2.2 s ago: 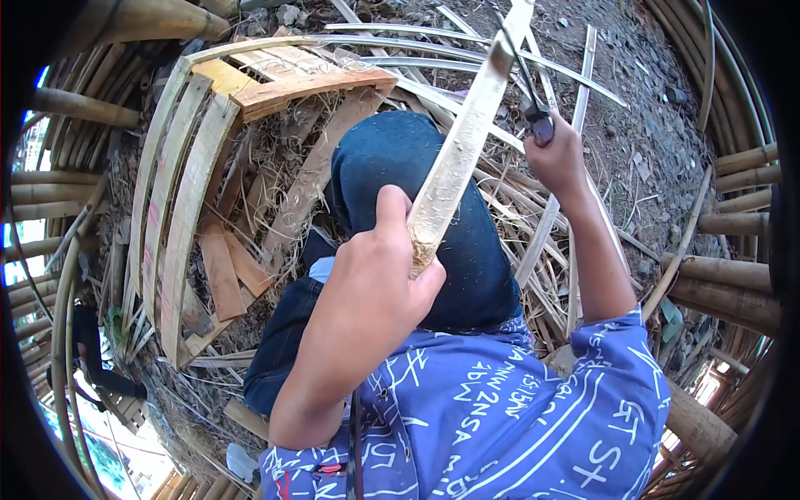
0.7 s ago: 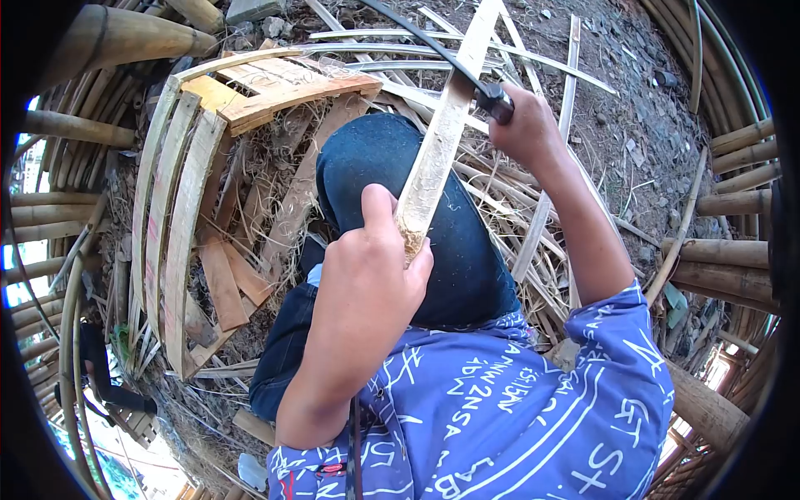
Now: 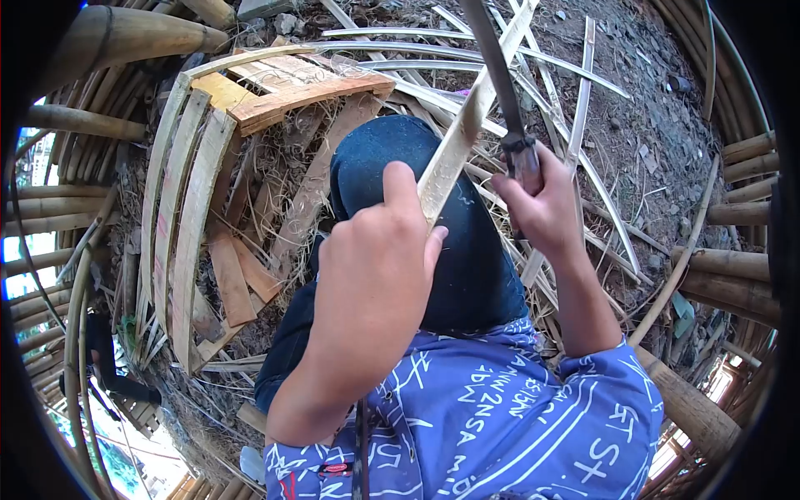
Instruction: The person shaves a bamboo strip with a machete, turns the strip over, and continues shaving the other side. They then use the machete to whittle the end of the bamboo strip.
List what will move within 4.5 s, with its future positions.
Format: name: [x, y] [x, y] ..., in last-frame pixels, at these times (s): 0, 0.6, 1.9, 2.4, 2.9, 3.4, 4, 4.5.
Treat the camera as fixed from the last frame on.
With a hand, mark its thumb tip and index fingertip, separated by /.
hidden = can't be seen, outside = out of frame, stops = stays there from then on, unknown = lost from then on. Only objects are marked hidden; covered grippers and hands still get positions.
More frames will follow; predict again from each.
pale bamboo strip: [470, 119] [472, 111] [453, 137] [458, 138] [479, 135] [462, 147] [468, 157] [453, 141]
dark-bladed machete: [496, 65] [398, 101] [463, 77] [486, 62] [525, 61] [458, 97] [510, 75] [382, 134]
left hand: [434, 232]/[404, 200] [431, 221]/[396, 210] [405, 229]/[405, 240] [430, 236]/[403, 239] [441, 231]/[414, 232] [430, 240]/[407, 245] [428, 237]/[399, 238] [423, 244]/[401, 229]
right hand: [498, 176]/[506, 159] [459, 206]/[491, 208] [497, 152]/[523, 170] [513, 119]/[531, 141] [557, 123]/[542, 150] [512, 161]/[536, 188] [537, 155]/[524, 180] [461, 244]/[468, 222]

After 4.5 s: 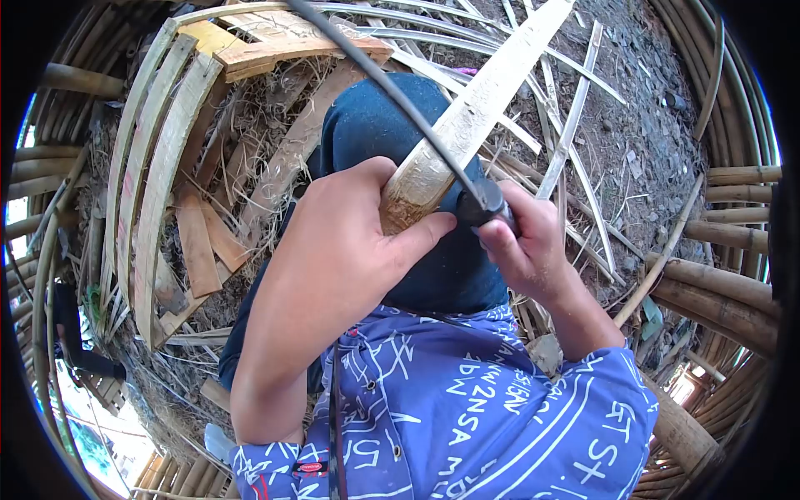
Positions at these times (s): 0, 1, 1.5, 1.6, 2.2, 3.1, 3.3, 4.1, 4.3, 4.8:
pale bamboo strip: [479, 106] [469, 113] [463, 111] [464, 113] [454, 117] [457, 115] [444, 126] [461, 107] [447, 129] [454, 119]
dark-bladed machete: [394, 90] [423, 99] [369, 111] [371, 109] [511, 54] [342, 88] [478, 53] [293, 113] [452, 48] [509, 22]
left hand: [433, 216]/[406, 197] [440, 228]/[420, 200] [414, 239]/[422, 193] [418, 240]/[427, 193] [409, 238]/[412, 201] [411, 225]/[398, 200] [407, 231]/[386, 222] [413, 221]/[399, 195] [407, 234]/[385, 224] [414, 230]/[389, 219]
right hand: [470, 221]/[476, 198] [474, 236]/[469, 221] [449, 246]/[459, 219] [450, 244]/[460, 217] [517, 133]/[505, 146] [449, 220]/[475, 194] [499, 128]/[510, 138] [450, 217]/[481, 188] [488, 123]/[502, 132] [519, 56]/[526, 78]

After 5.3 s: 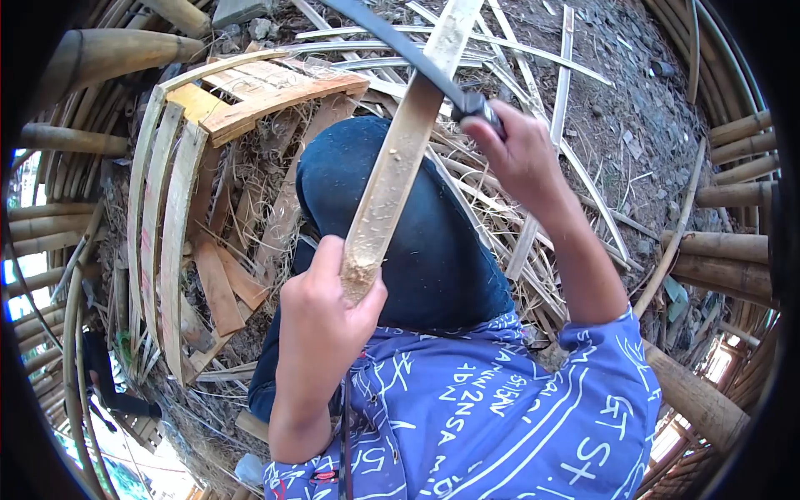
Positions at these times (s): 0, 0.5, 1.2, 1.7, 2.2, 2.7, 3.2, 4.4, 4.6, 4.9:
pale bamboo strip: [408, 140] [419, 155] [414, 171] [412, 171] [406, 171] [409, 172] [406, 175] [412, 166] stops
dark-bladed machete: [402, 45] [486, 56] [369, 69] [420, 133] [423, 47] [357, 88] [404, 80] [472, 30] [427, 50] [427, 55]
left hand: [370, 269]/[355, 262] [354, 337]/[332, 330] [350, 346]/[328, 336] [360, 349]/[352, 318] [360, 358]/[353, 324] [354, 356]/[353, 313] [349, 362]/[355, 302] [350, 362]/[364, 302] stops
right hand: [460, 119]/[480, 122] [497, 91]/[508, 122] [450, 168]/[478, 176] [449, 190]/[469, 199] [468, 118]/[479, 127] [450, 200]/[464, 198] [454, 183]/[457, 203] [493, 139]/[487, 122] [488, 161]/[482, 139] [496, 166]/[484, 132]

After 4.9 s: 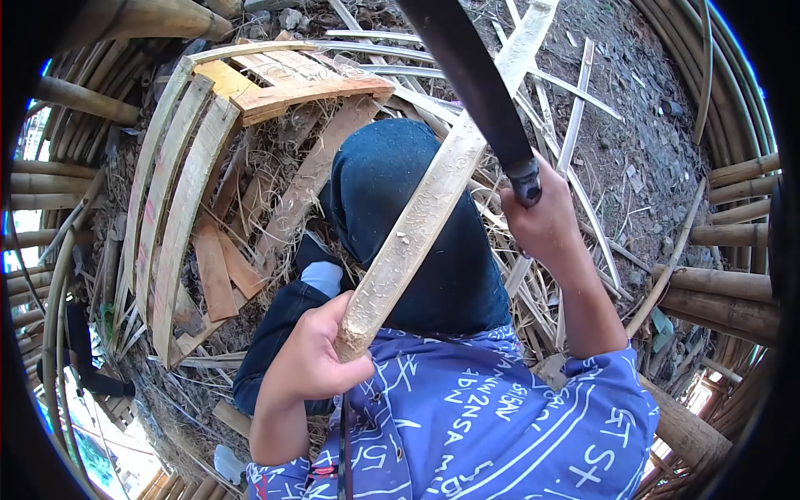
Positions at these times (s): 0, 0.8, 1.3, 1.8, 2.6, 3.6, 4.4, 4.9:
pale bamboo strip: [448, 172] [444, 182] [442, 182] [433, 180] [429, 186] [426, 184] [409, 172] [424, 173]
dark-bladed machete: [472, 72] [438, 95] [472, 85] [457, 96] [426, 107] [454, 107] [435, 98] [465, 90]
left hand: [369, 354]/[382, 296] [376, 346]/[388, 293] [379, 351]/[391, 283] [378, 343]/[385, 272] [377, 341]/[385, 269] [383, 349]/[392, 278] [373, 338]/[373, 283] [376, 329]/[384, 263]
right hand: [521, 183]/[513, 151] [500, 207]/[489, 174] [500, 206]/[498, 180] [500, 230]/[495, 194] [499, 229]/[487, 201] [490, 233]/[485, 203] [491, 217]/[486, 190] [501, 206]/[501, 171]

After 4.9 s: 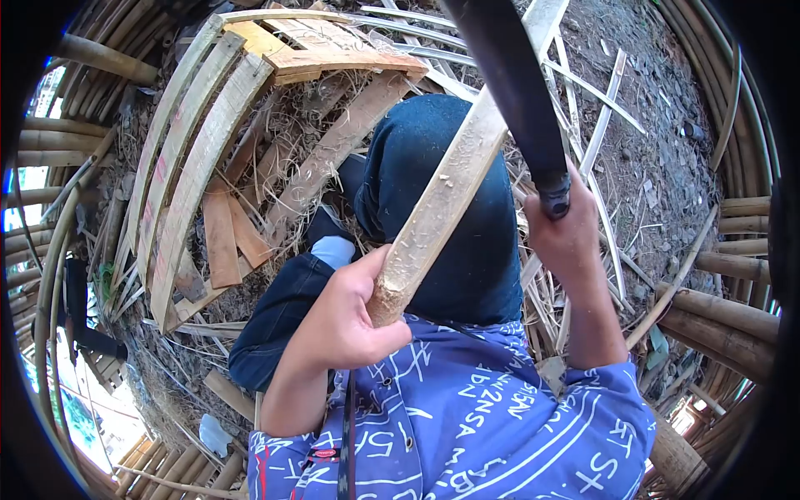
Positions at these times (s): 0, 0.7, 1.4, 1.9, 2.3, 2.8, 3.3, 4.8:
pale bamboo strip: [470, 152] [471, 146] [464, 155] [463, 159] [459, 160] [460, 153] [457, 155] [444, 153]
dark-bladed machete: [515, 77] [504, 63] [475, 77] [418, 83] [518, 80] [528, 67] [530, 72] [472, 89]
left hand: [401, 310]/[417, 241] [408, 320]/[411, 268] [412, 318]/[411, 273] [413, 314]/[394, 280] [397, 336]/[375, 303] [392, 337]/[372, 305] [397, 333]/[374, 301] [374, 327]/[388, 261]
right hand: [538, 198]/[541, 163] [547, 184]/[547, 138] [529, 201]/[524, 158] [543, 211]/[539, 166] [557, 206]/[553, 161] [562, 197]/[554, 155] [553, 207]/[553, 183] [549, 214]/[542, 174]

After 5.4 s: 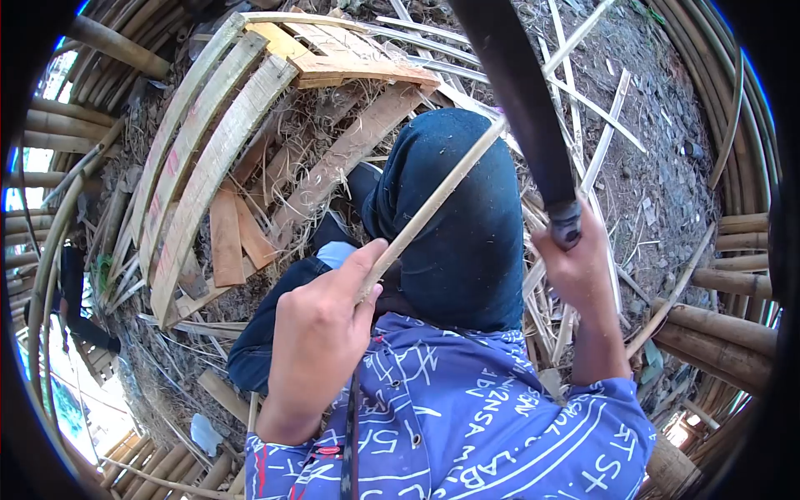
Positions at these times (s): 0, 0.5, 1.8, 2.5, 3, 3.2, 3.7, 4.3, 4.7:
pale bamboo strip: [480, 147] [515, 149] [502, 154] [497, 156] [499, 156] [497, 155] [493, 156] [488, 160] [479, 156]
dark-bladed machete: [522, 90] [557, 85] [564, 88] [572, 88] [573, 88] [546, 102] [518, 114] [531, 106] [455, 135]
left hand: [383, 291]/[378, 243] [355, 290]/[371, 247] [373, 295]/[382, 258] [375, 290]/[384, 253] [372, 291]/[383, 252] [371, 290]/[382, 252] [368, 291]/[377, 258] [368, 289]/[375, 269] [364, 290]/[368, 274]
right hand: [545, 231]/[547, 190] [565, 216]/[567, 179] [565, 210]/[569, 173] [563, 215]/[573, 200] [571, 226]/[569, 194] [567, 235]/[565, 204] [550, 249]/[548, 200] [539, 256]/[538, 221] [513, 292]/[506, 247]

